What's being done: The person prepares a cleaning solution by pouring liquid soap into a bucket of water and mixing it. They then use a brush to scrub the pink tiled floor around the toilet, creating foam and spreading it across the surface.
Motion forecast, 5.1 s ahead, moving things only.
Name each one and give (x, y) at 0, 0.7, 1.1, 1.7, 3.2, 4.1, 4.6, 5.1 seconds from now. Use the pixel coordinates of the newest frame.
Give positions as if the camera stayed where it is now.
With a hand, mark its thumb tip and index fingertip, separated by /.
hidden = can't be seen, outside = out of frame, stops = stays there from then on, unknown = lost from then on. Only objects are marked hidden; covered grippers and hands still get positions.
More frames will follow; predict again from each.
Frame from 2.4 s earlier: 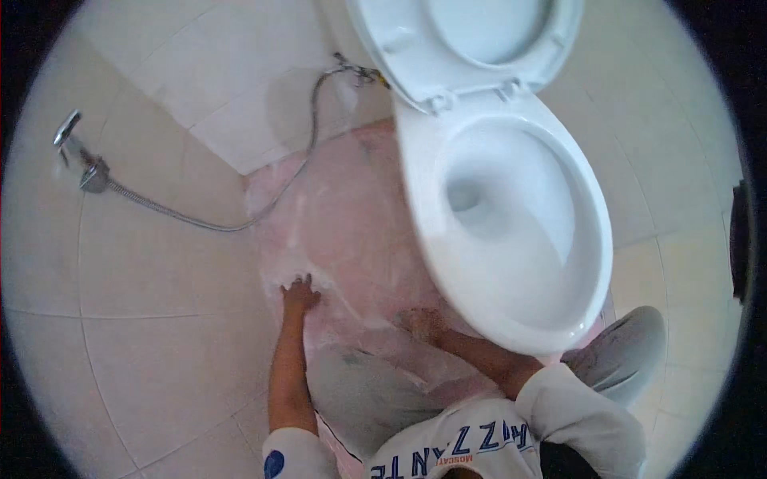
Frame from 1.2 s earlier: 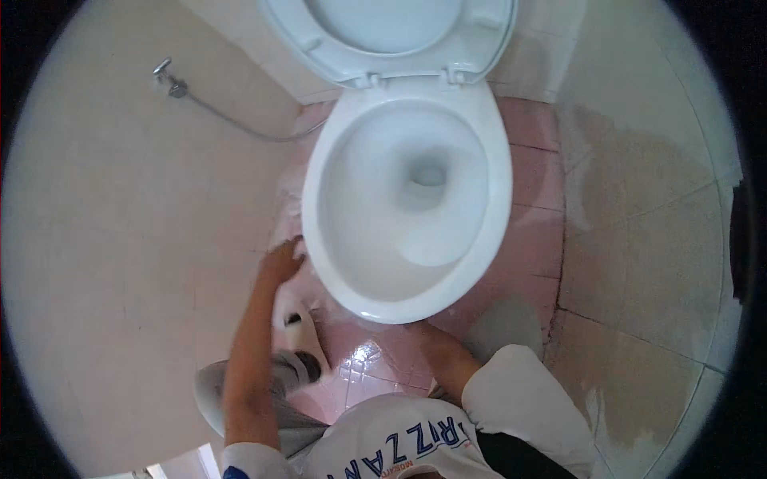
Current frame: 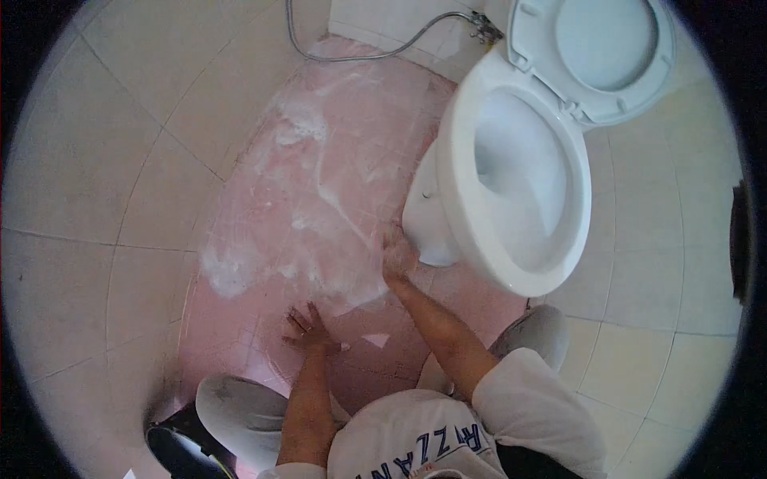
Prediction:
pink scrub brush: (391, 237) (395, 226) (375, 268) (359, 230) (273, 220) (244, 262) (255, 187) (222, 233)
right hand: (386, 240)/(394, 228) (391, 231)/(405, 218) (380, 268)/(389, 256) (359, 232)/(368, 227) (270, 232)/(273, 226) (258, 240)/(260, 234) (245, 196)/(255, 198) (218, 240)/(225, 234)

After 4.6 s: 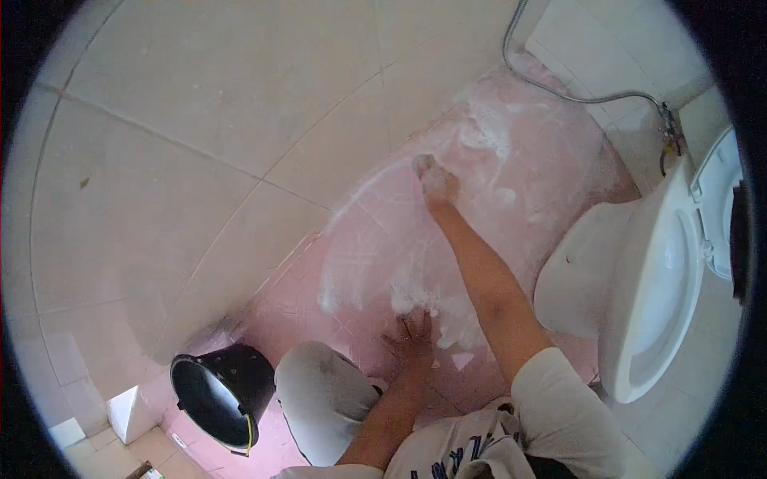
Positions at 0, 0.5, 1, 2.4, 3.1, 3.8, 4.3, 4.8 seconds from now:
pink scrub brush: (423, 169) (366, 196) (376, 264) (517, 259) (477, 297) (423, 293) (416, 284) (430, 296)
right hand: (410, 173)/(416, 178) (360, 201)/(367, 198) (372, 263)/(373, 255) (500, 262)/(511, 261) (475, 302)/(484, 299) (425, 286)/(436, 274) (418, 273)/(425, 263) (432, 297)/(436, 284)

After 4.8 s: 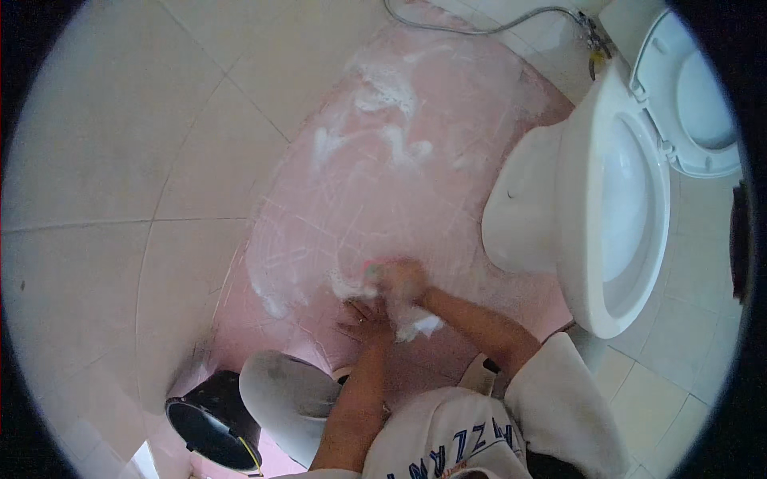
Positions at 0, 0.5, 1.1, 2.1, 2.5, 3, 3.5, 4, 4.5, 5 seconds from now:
pink scrub brush: (376, 272) (422, 309) (467, 321) (446, 249) (529, 325) (506, 304) (468, 310) (454, 295) (444, 272) (429, 321)
left hand: (388, 319)/(375, 296) (393, 327)/(372, 296) (372, 322)/(346, 287) (387, 325)/(357, 285) (387, 324)/(359, 283) (377, 323)/(349, 278) (371, 322)/(344, 278) (373, 318)/(348, 278) (382, 327)/(353, 286) (396, 331)/(368, 284)
right hand: (378, 273)/(380, 258) (416, 316)/(425, 306) (468, 327)/(470, 328) (443, 253)/(447, 253) (519, 302)/(519, 306) (494, 292)/(498, 293) (469, 315)/(472, 311) (466, 296)/(466, 295) (446, 281)/(451, 276) (437, 329)/(439, 322)

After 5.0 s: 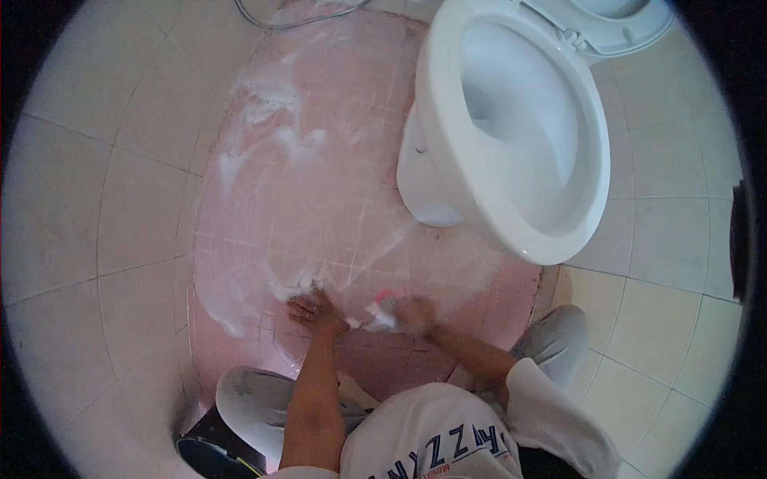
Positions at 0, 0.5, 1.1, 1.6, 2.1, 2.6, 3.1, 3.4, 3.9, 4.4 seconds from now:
pink scrub brush: (387, 302) (356, 252) (470, 258) (416, 284) (391, 300) (434, 282) (481, 262) (453, 238) (444, 231) (439, 231)
left hand: (356, 321)/(312, 285) (347, 326)/(306, 290) (354, 323)/(313, 284) (337, 323)/(296, 284) (332, 317)/(292, 277) (338, 312)/(296, 276) (341, 310)/(329, 261) (393, 316)/(378, 261) (389, 322)/(374, 270) (391, 321)/(374, 271)
right hand: (397, 307)/(399, 300) (357, 258)/(363, 245) (473, 256)/(479, 254) (418, 291)/(424, 283) (395, 301)/(401, 291) (437, 280)/(442, 277) (475, 255)/(471, 259) (445, 240)/(450, 237) (439, 231)/(446, 224) (443, 233)/(445, 229)

